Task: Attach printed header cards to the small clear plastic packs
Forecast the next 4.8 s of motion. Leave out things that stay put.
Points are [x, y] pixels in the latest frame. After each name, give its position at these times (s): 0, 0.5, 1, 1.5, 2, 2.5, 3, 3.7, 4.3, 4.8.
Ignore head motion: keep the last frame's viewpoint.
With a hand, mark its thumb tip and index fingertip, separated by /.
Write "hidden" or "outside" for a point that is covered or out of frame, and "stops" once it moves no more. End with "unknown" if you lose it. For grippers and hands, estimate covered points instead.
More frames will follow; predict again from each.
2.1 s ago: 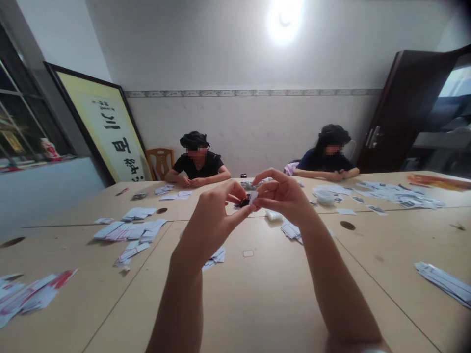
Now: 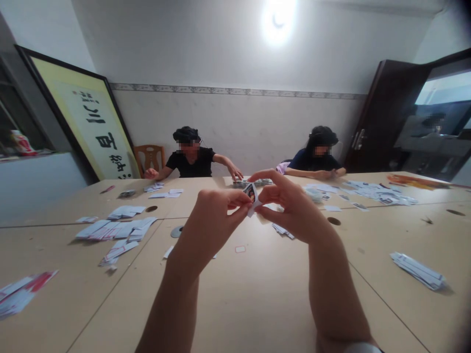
black printed header sticker: [249, 193] [251, 188] [248, 182] [246, 179] [243, 178] [243, 177] [243, 174] [244, 175] [243, 183] [234, 190]
white sticker backing paper: [253, 197] [255, 189] [253, 182] [249, 180] [247, 180] [251, 181] [254, 180] [258, 182] [259, 189] [260, 190]
left hand: [250, 205]/[255, 211] [249, 204]/[250, 208] [251, 200]/[251, 204] [249, 199]/[249, 202] [247, 197]/[249, 200] [246, 197]/[249, 198] [245, 196]/[246, 198] [246, 199]/[244, 202] [242, 202]/[239, 205] [224, 193]/[223, 193]
right hand: [256, 210]/[250, 186] [258, 205]/[252, 180] [256, 202]/[255, 178] [255, 201]/[256, 177] [254, 199]/[257, 179] [256, 199]/[259, 179] [258, 198]/[261, 178] [262, 200]/[262, 178] [263, 201]/[261, 185] [268, 197]/[260, 188]

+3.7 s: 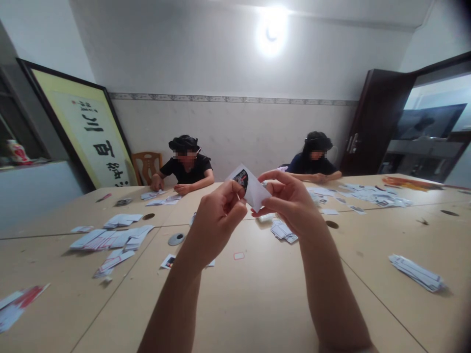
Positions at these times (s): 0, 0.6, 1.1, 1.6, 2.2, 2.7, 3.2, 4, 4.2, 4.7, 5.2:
black printed header sticker: [241, 181] [240, 189] [231, 197] [209, 192] [226, 192] [235, 196] [246, 197] [250, 200] [251, 201] [260, 191] [278, 190]
white sticker backing paper: [252, 189] [253, 196] [255, 197] [257, 197] [310, 226] stops
left hand: [242, 205]/[241, 208] [239, 208]/[236, 211] [221, 200]/[220, 200] [205, 196]/[203, 197] [226, 194]/[223, 196] [231, 199]/[229, 201] [242, 202]/[242, 207] [248, 195]/[247, 198] [247, 198]/[247, 198] [254, 194]/[254, 194] [261, 189]/[259, 187]
right hand: [258, 206]/[257, 184] [259, 206]/[257, 191] [264, 202]/[256, 194] [273, 197]/[262, 193] [304, 215]/[307, 215] [305, 193]/[306, 193] [249, 193]/[246, 201] [249, 202]/[251, 198] [252, 205]/[252, 191] [264, 195]/[259, 164] [281, 191]/[272, 182]

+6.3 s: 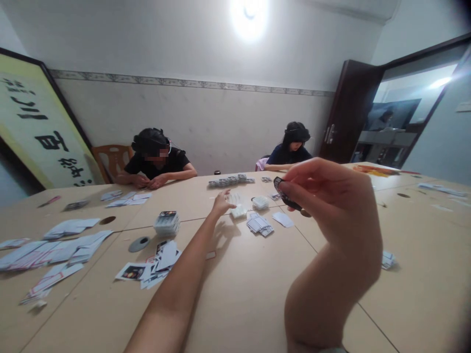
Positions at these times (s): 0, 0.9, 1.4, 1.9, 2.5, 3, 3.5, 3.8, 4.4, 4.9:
black printed header sticker: [287, 193] [229, 175] [223, 165] [244, 168] [255, 176] [202, 201] [198, 205] [195, 207] [197, 206] [198, 205]
small clear plastic pack: [234, 199] [186, 200] [205, 226] [204, 220] [189, 211] [185, 211] [177, 217] [178, 220] stops
left hand: [236, 192]/[233, 188] [194, 222]/[196, 182] [209, 216]/[217, 200] [209, 211]/[215, 194] [197, 208]/[188, 189] [191, 204]/[190, 186] [182, 200]/[190, 190] [180, 203]/[187, 194] [183, 205]/[186, 196] [185, 203]/[187, 196]
right hand: [278, 185]/[285, 187] [219, 178]/[230, 163] [226, 169]/[241, 157] [242, 168]/[256, 159] [248, 170]/[262, 164] [196, 199]/[202, 198] [197, 201]/[192, 207] [197, 200]/[192, 208] [200, 198]/[198, 206] [199, 197]/[196, 205]

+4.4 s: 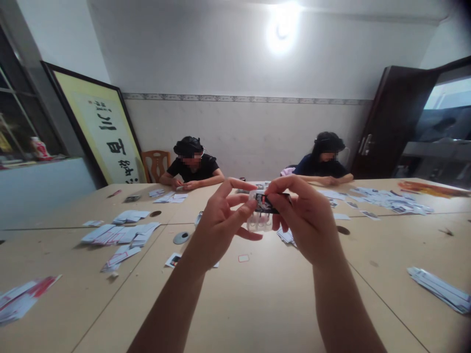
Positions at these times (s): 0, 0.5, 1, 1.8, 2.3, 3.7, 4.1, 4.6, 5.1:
left hand: [260, 200]/[254, 193] [262, 198]/[255, 194] [261, 195]/[253, 194] [263, 197]/[253, 196] [259, 196]/[254, 195] [257, 192]/[257, 197] [257, 192]/[256, 197] [260, 194]/[255, 197] [257, 190]/[255, 197]

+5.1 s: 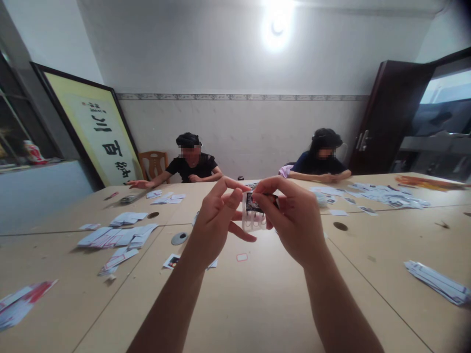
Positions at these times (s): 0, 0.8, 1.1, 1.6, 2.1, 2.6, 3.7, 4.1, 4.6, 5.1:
black printed header sticker: [261, 202] [263, 203] [261, 203] [256, 200] [255, 198] [254, 196] [255, 196] [256, 196] [252, 193] [247, 190]
small clear plastic pack: [256, 211] [257, 211] [255, 211] [253, 207] [252, 205] [253, 203] [253, 205] [254, 205] [252, 204] [248, 201]
left hand: [249, 189]/[247, 196] [256, 195]/[248, 197] [256, 195]/[247, 198] [252, 194]/[242, 198] [248, 191]/[239, 195] [245, 187]/[235, 193] [247, 191]/[236, 196] [247, 191]/[238, 196] [245, 187]/[234, 192] [240, 191]/[229, 187]
right hand: [259, 196]/[257, 200] [257, 197]/[258, 200] [255, 196]/[257, 198] [251, 196]/[260, 194] [254, 193]/[269, 195] [260, 193]/[271, 193] [266, 188]/[278, 191] [267, 189]/[278, 192] [263, 187]/[276, 188] [261, 180]/[263, 189]

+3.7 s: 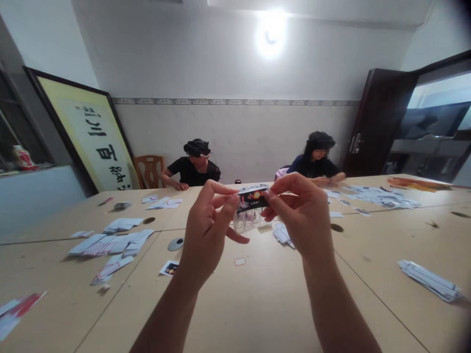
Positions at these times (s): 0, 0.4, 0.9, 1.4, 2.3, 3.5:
black printed header sticker: [252, 200] [253, 200] [250, 197] [246, 195] [196, 191] [201, 217]
small clear plastic pack: [251, 209] [252, 209] [250, 208] [246, 205] [195, 196] [201, 221]
left hand: [245, 196]/[234, 200] [245, 196]/[235, 201] [243, 192]/[232, 197] [237, 196]/[227, 192] [192, 196]/[186, 189] [197, 215]/[192, 215]
right hand: [263, 193]/[274, 196] [264, 194]/[274, 196] [260, 191]/[273, 192] [258, 184]/[260, 193] [255, 198]/[256, 188] [240, 213]/[242, 204]

